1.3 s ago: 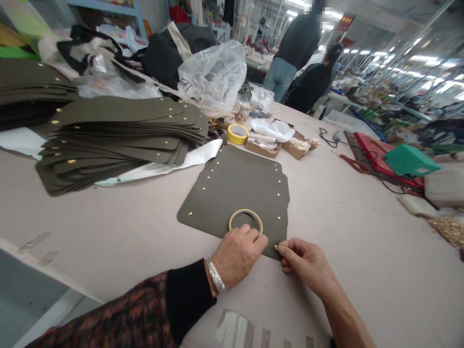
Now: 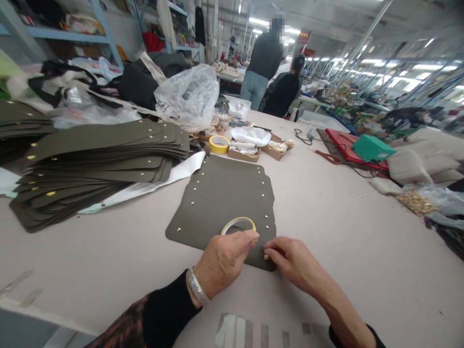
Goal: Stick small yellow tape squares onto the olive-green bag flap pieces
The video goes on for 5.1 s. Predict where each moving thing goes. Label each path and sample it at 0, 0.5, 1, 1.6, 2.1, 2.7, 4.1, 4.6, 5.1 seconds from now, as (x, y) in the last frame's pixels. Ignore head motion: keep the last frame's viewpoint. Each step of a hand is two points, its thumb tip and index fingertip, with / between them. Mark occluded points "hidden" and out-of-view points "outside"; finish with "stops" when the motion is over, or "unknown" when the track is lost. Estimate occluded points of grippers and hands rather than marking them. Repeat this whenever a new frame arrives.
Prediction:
thin yellow tape roll: (239, 233) (242, 238) (245, 234) (237, 231) (237, 231) (237, 232) (236, 214) (240, 214) (236, 213)
small stack of olive-green bag flaps: (227, 208) (227, 208) (227, 208) (227, 208) (227, 208) (227, 208) (227, 208) (227, 212) (212, 201)
left hand: (250, 245)/(260, 234) (253, 254)/(260, 244) (257, 247)/(258, 253) (249, 249)/(250, 252) (249, 247)/(250, 253) (251, 243)/(260, 220) (248, 228)/(250, 232) (248, 229)/(250, 233) (248, 224)/(256, 219)
right hand: (270, 249)/(266, 254) (267, 253)/(259, 256) (268, 232)/(270, 239) (268, 226)/(267, 229) (268, 228)/(264, 231) (270, 238)/(263, 232) (267, 215)/(266, 221) (271, 219)/(264, 222) (267, 225)/(264, 229)

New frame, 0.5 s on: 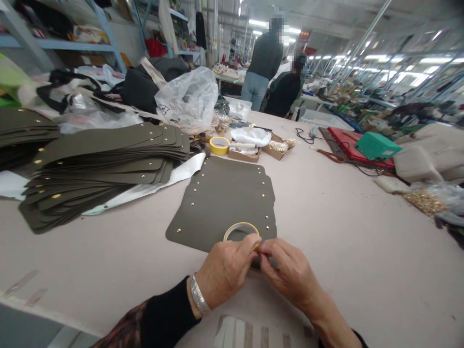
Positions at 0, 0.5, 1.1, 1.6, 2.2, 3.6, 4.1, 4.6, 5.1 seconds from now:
thin yellow tape roll: (241, 239) (244, 234) (237, 232) (237, 232) (236, 233) (236, 215) (240, 215) (235, 214) (243, 216)
small stack of olive-green bag flaps: (227, 208) (227, 208) (227, 208) (227, 208) (227, 208) (227, 208) (227, 213) (212, 202) (226, 218)
left hand: (253, 254)/(259, 245) (256, 247)/(258, 253) (250, 250)/(250, 253) (249, 248)/(250, 253) (250, 243)/(259, 220) (249, 229)/(250, 233) (248, 229)/(251, 234) (248, 225)/(256, 219) (255, 229)/(261, 213)
right hand: (267, 254)/(258, 256) (268, 232)/(271, 240) (269, 226)/(268, 229) (268, 228)/(265, 231) (270, 238)/(263, 233) (268, 215)/(267, 221) (272, 219)/(265, 222) (268, 226)/(264, 229) (264, 226)/(256, 226)

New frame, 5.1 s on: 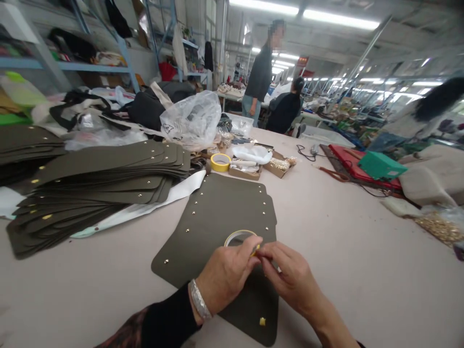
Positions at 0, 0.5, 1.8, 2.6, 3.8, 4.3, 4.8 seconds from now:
thin yellow tape roll: (241, 246) (247, 233) (239, 228) (248, 237) (237, 227) stops
left hand: (255, 262)/(261, 244) (259, 245)/(261, 251) (250, 243)/(251, 248) (262, 250)/(268, 235) (251, 240)/(250, 243) (250, 238)/(250, 242) (248, 233)/(250, 236)
right hand: (265, 259)/(256, 259) (267, 237)/(266, 243) (268, 228)/(265, 235) (271, 251)/(262, 252) (268, 238)/(269, 247) (272, 235)/(269, 233) (268, 241)/(266, 246)

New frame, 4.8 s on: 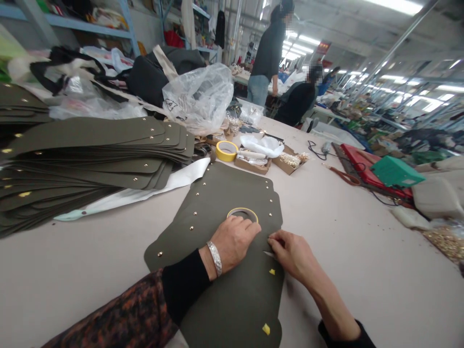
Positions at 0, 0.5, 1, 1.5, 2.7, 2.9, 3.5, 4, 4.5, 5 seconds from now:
thin yellow tape roll: (242, 220) (253, 233) (252, 227) (248, 223) (245, 218) (250, 222) (250, 225) (244, 219) (244, 218) (243, 211)
left hand: (255, 233)/(256, 236) (267, 246)/(276, 228) (267, 239)/(266, 244) (261, 241)/(260, 245) (261, 225)/(271, 214) (267, 234)/(274, 216) (266, 234)/(265, 238) (257, 234)/(256, 238) (257, 234)/(256, 238) (255, 220)/(259, 221)
right hand: (273, 242)/(271, 247) (277, 250)/(270, 248) (276, 243)/(272, 246) (275, 225)/(274, 231) (275, 236)/(271, 241) (278, 237)/(272, 229) (276, 238)/(271, 240) (275, 221)/(274, 226) (281, 220)/(278, 220) (275, 224)/(273, 231)

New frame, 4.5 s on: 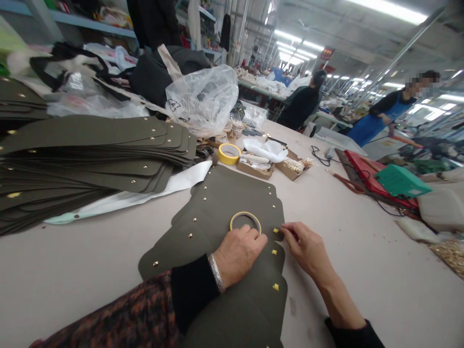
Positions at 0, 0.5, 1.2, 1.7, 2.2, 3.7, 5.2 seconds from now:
left hand: (258, 244)/(258, 247) (257, 229)/(261, 230) (266, 240)/(270, 237) (263, 240)/(261, 243) (256, 239)/(257, 242) (266, 241)/(271, 237) (251, 281)/(262, 247)
right hand: (284, 230)/(281, 229) (278, 233)/(275, 240) (277, 244)/(269, 246) (283, 227)/(283, 233) (279, 225)/(277, 230) (276, 243)/(269, 245) (282, 230)/(276, 230)

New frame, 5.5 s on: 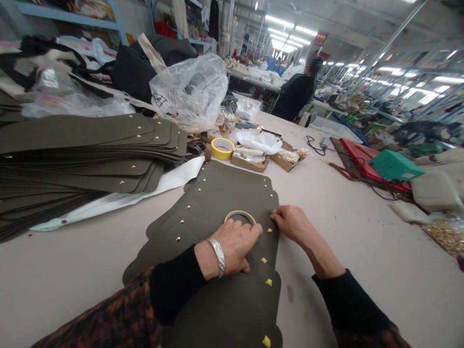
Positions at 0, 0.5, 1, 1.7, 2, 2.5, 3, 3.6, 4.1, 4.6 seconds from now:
thin yellow tape roll: (240, 224) (250, 222) (245, 209) (223, 206) (237, 218) (252, 217) (247, 218) (242, 217) stops
left hand: (247, 275)/(257, 240) (255, 257)/(267, 239) (257, 217)/(260, 214) (232, 219)/(238, 217) (247, 222)/(252, 223) (264, 231)/(274, 216) (262, 228)/(262, 232) (254, 232)/(255, 235) stops
right hand: (274, 216)/(273, 222) (274, 220)/(273, 228) (277, 218)/(269, 215) (276, 242)/(262, 245) (284, 226)/(279, 223) (277, 232)/(271, 229) (274, 234)/(268, 235) (272, 222)/(273, 229) (273, 221)/(273, 217) (271, 222)/(269, 229)

